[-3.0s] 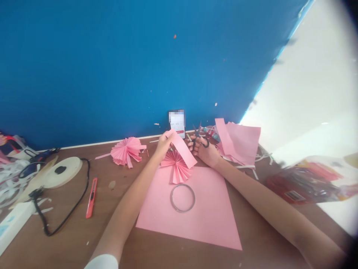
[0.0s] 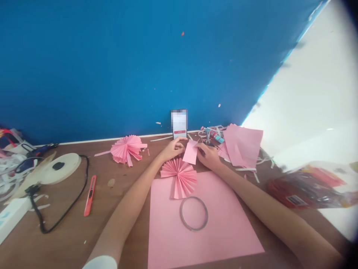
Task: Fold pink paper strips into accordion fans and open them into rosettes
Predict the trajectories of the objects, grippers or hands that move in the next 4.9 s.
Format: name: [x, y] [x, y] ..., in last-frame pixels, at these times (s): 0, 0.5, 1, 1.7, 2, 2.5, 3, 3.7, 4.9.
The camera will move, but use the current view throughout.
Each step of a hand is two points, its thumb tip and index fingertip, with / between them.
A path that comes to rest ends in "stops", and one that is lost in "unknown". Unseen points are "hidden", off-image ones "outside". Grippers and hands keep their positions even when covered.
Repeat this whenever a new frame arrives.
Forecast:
pink paper strip: [191, 152] [186, 144] [187, 145] [188, 148] [189, 147] [189, 147] [190, 147] stops
left hand: [186, 150]/[188, 142] [185, 151]/[187, 148] [182, 148]/[180, 149] [186, 150]/[188, 142] [186, 149]/[187, 149] [187, 150]/[188, 150] [187, 150]/[187, 150] [187, 150]/[187, 150] [185, 148]/[183, 153]
right hand: [198, 150]/[194, 148] [193, 152]/[187, 150] [197, 145]/[195, 137] [196, 145]/[196, 150] [197, 144]/[198, 149] [197, 144]/[197, 148] [198, 143]/[198, 150] [198, 143]/[198, 149] [202, 141]/[201, 147]

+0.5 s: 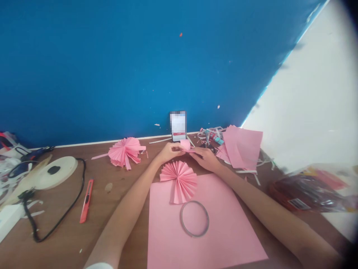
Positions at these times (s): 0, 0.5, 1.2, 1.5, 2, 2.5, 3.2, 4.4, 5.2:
pink paper strip: [186, 146] [186, 147] [187, 150] [188, 148] [188, 149] [189, 149] [189, 149] [191, 147] [194, 144]
right hand: [192, 153]/[187, 151] [196, 146]/[195, 138] [196, 147]/[196, 151] [197, 145]/[197, 151] [197, 145]/[196, 150] [198, 145]/[198, 151] [198, 144]/[198, 151] [201, 143]/[200, 148] [186, 151]/[188, 152]

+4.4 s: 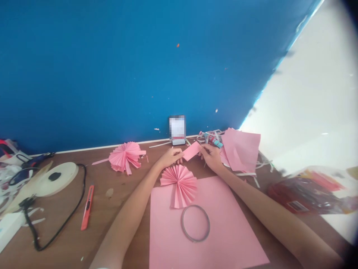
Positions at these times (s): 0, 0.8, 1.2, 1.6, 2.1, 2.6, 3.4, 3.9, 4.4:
right hand: [201, 147]/[201, 152] [187, 155]/[188, 156] [187, 158]/[185, 158] [187, 156]/[184, 158] [186, 156]/[187, 161] [193, 149]/[194, 160] [194, 147]/[194, 162] [195, 146]/[195, 161] [197, 146]/[195, 161]

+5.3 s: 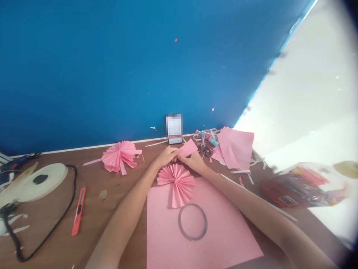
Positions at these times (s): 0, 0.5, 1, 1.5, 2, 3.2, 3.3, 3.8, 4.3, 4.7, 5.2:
left hand: [181, 151]/[176, 159] [182, 152]/[177, 161] [180, 150]/[177, 158] [179, 150]/[177, 158] [180, 151]/[180, 149] [179, 151]/[179, 144] [179, 150]/[179, 148] [176, 147]/[176, 149] [182, 153]/[184, 149] stops
right hand: [180, 156]/[179, 156] [181, 157]/[179, 159] [181, 155]/[180, 160] [191, 147]/[193, 153] [190, 148]/[191, 150] [190, 148]/[188, 147] [190, 148]/[189, 147] [189, 149]/[188, 149] [189, 149]/[187, 150] [188, 150]/[187, 146] [189, 150]/[187, 147]

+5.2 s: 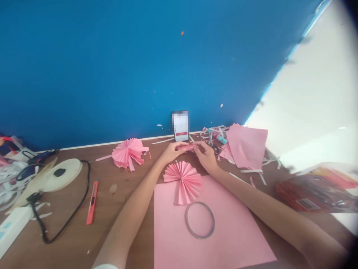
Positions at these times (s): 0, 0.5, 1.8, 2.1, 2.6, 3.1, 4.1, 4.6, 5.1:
left hand: [187, 149]/[190, 145] [188, 149]/[189, 146] [187, 149]/[188, 149] [187, 149]/[189, 149] [187, 149]/[189, 148] [188, 149]/[188, 153] [186, 150]/[187, 153] [185, 148]/[186, 152] [188, 147]/[190, 149]
right hand: [196, 147]/[193, 144] [197, 146]/[194, 145] [194, 147]/[193, 147] [193, 148]/[191, 149] [194, 148]/[193, 148] [196, 148]/[193, 147] [198, 147]/[195, 146] [196, 146]/[197, 141] [191, 150]/[189, 152]

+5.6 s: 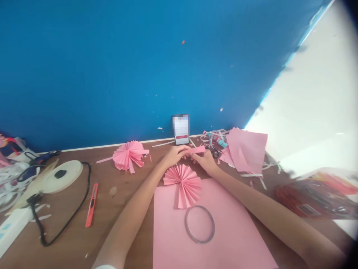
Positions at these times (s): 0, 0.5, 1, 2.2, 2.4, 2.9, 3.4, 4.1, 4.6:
pink paper strip: [195, 150] [193, 151] [190, 153] [193, 149] [194, 149] [193, 150] [192, 151] [193, 151] [180, 154]
left hand: [189, 151]/[192, 151] [190, 153]/[189, 157] [188, 152]/[185, 158] [191, 155]/[188, 161] [191, 155]/[189, 161] [190, 157]/[188, 162] [191, 153]/[188, 160] [190, 157]/[188, 159] [178, 144]/[176, 148]
right hand: [191, 152]/[191, 156] [194, 150]/[195, 155] [195, 149]/[196, 157] [188, 155]/[189, 157] [190, 154]/[192, 159] [202, 144]/[198, 150] [199, 147]/[197, 155] [202, 146]/[200, 147] [205, 141]/[201, 143]

